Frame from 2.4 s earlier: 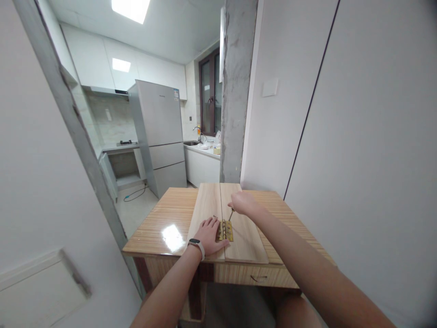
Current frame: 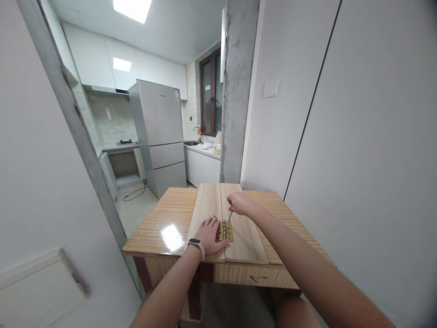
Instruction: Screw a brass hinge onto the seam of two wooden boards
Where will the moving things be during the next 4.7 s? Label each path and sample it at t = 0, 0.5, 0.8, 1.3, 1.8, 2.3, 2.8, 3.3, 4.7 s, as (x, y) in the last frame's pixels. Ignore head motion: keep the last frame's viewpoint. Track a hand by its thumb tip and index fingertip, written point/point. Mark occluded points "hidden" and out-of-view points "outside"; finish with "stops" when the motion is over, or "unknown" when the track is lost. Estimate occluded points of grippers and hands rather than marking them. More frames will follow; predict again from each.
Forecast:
yellow and black screwdriver: (231, 211) (233, 211) (232, 211) (232, 211) (235, 208) (233, 205) (233, 206) (225, 217) (217, 208)
right hand: (230, 210)/(232, 207) (224, 202)/(234, 203) (226, 203)/(234, 203) (233, 210)/(232, 206) (237, 205)/(237, 203) (236, 204)/(234, 205) (230, 214)/(233, 214) (230, 223)/(230, 222) (218, 214)/(220, 211)

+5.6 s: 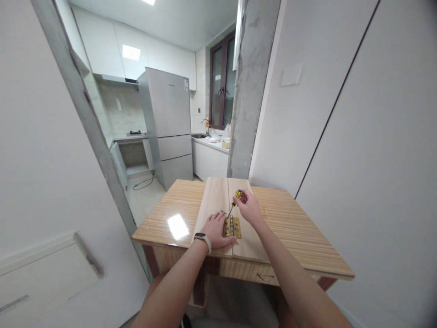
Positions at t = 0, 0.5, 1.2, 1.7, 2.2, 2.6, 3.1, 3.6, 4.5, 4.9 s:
left hand: (237, 240)/(229, 217) (238, 240)/(230, 216) (237, 240)/(228, 216) (236, 236)/(229, 215) (231, 196)/(238, 190) (230, 198)/(234, 191) stops
right hand: (234, 197)/(236, 195) (231, 199)/(233, 197) (225, 201)/(229, 201) (226, 202)/(230, 202) (227, 202)/(229, 199) (239, 216)/(240, 217) stops

